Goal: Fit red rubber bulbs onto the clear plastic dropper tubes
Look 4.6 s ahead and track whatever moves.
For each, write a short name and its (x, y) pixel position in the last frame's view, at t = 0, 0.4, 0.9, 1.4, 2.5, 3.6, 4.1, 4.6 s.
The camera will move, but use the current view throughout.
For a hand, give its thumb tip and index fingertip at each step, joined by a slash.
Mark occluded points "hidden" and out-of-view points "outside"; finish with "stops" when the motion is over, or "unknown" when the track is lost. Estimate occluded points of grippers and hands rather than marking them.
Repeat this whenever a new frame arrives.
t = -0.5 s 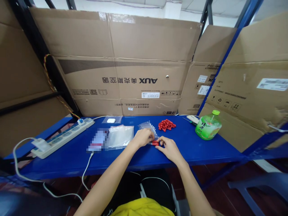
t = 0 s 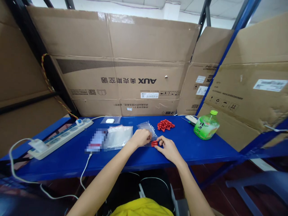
clear plastic dropper tube: hidden (148, 142) (144, 138) (142, 141) (141, 140) (145, 140) stops
red rubber bulb: hidden hidden hidden (170, 123) (152, 141) stops
left hand: (149, 140)/(150, 140) (145, 142)/(146, 142) (146, 136)/(145, 138) (148, 139)/(147, 141) (129, 135)/(133, 143) (136, 134)/(135, 143) stops
right hand: (156, 146)/(157, 143) (156, 147)/(156, 143) (155, 143)/(157, 140) (170, 122)/(170, 123) (150, 143)/(152, 141) (150, 143)/(150, 142) stops

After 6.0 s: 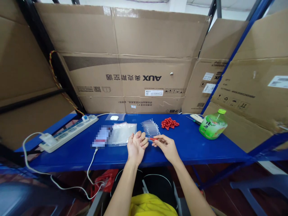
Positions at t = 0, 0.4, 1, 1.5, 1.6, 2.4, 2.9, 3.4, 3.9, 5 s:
clear plastic dropper tube: (145, 138) (146, 140) (147, 139) (148, 140) (148, 140) (153, 143) stops
red rubber bulb: (153, 139) (153, 141) (153, 140) (154, 141) (155, 141) (159, 144) stops
clear plastic dropper tube: hidden hidden hidden hidden hidden hidden hidden hidden (152, 132) (140, 139)
left hand: (136, 132)/(137, 138) (137, 133)/(137, 140) (138, 133)/(139, 140) (140, 133)/(141, 140) (140, 134)/(142, 140) (153, 135)/(153, 137) (154, 136)/(156, 137) (154, 136)/(155, 137) (157, 134)/(159, 132) (133, 133)/(137, 140)
right hand: (155, 141)/(153, 139) (155, 142)/(154, 142) (155, 142)/(154, 142) (154, 143)/(153, 142) (154, 143)/(153, 142) (159, 145)/(161, 145) (162, 140)/(163, 140) (161, 147)/(162, 143) (161, 142)/(161, 138) (165, 124)/(164, 122)

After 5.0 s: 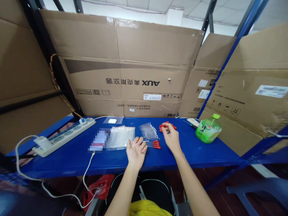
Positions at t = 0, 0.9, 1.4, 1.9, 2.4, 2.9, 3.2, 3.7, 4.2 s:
clear plastic dropper tube: (139, 142) (137, 144) (142, 143) (145, 143) stops
red rubber bulb: (163, 127) (174, 121) (154, 142) (153, 143) (154, 144) (153, 144) (152, 144) stops
left hand: (132, 137)/(136, 144) (132, 137)/(134, 145) (133, 137)/(133, 146) (136, 137)/(136, 146) (138, 136)/(136, 146) (132, 134)/(136, 144) (133, 135)/(135, 142) (135, 136)/(136, 143) (138, 137)/(139, 144)
right hand: (164, 128)/(162, 126) (172, 121)/(171, 121) (150, 144)/(151, 141) (151, 145)/(151, 144) stops

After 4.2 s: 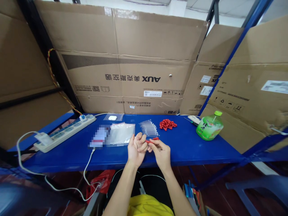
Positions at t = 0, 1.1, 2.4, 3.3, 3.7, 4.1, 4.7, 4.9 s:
clear plastic dropper tube: (144, 140) (151, 144) stops
red rubber bulb: (150, 142) (157, 146) stops
clear plastic dropper tube: hidden hidden (149, 142) (150, 136) (146, 136) (142, 137) (146, 138) (147, 138)
left hand: (138, 133)/(138, 141) (152, 138)/(154, 138) (155, 143)/(153, 143) (144, 130)/(149, 135) (136, 131)/(140, 137) (134, 133)/(137, 139) unknown
right hand: (150, 144)/(149, 141) (159, 147)/(157, 145) (162, 144)/(157, 141) (160, 136)/(157, 136) (155, 134)/(154, 132) (166, 124)/(165, 120) (165, 121)/(166, 118) (166, 121)/(166, 120)

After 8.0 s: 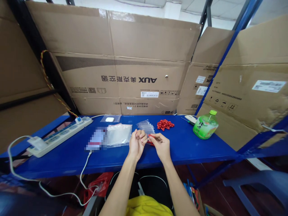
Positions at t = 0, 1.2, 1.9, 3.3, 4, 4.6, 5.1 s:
left hand: (139, 129)/(137, 137) (133, 128)/(134, 136) (130, 127)/(134, 134) (135, 129)/(137, 136) (144, 135)/(146, 134) (150, 141)/(151, 138) (150, 141)/(150, 139)
right hand: (150, 137)/(151, 136) (148, 140)/(147, 138) (148, 140)/(149, 136) (149, 139)/(148, 137) (155, 139)/(154, 138) (157, 136)/(156, 134) (158, 135)/(158, 136)

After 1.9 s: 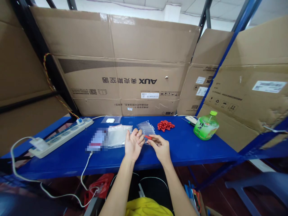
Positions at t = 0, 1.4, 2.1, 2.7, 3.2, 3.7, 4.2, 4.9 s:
clear plastic dropper tube: (142, 135) (144, 137) (148, 139) hidden hidden hidden hidden hidden
red rubber bulb: (148, 137) (150, 138) (154, 139) stops
left hand: (131, 128)/(135, 135) (135, 130)/(137, 137) (145, 136)/(146, 135) (151, 142)/(152, 139) (151, 142)/(150, 140) (151, 142)/(152, 140) (150, 140)/(151, 139) (138, 128)/(143, 133)
right hand: (148, 141)/(149, 137) (149, 140)/(149, 138) (156, 140)/(155, 139) (158, 137)/(157, 135) (159, 136)/(158, 137) (157, 139)/(156, 138) (158, 131)/(158, 132) (153, 135)/(151, 136)

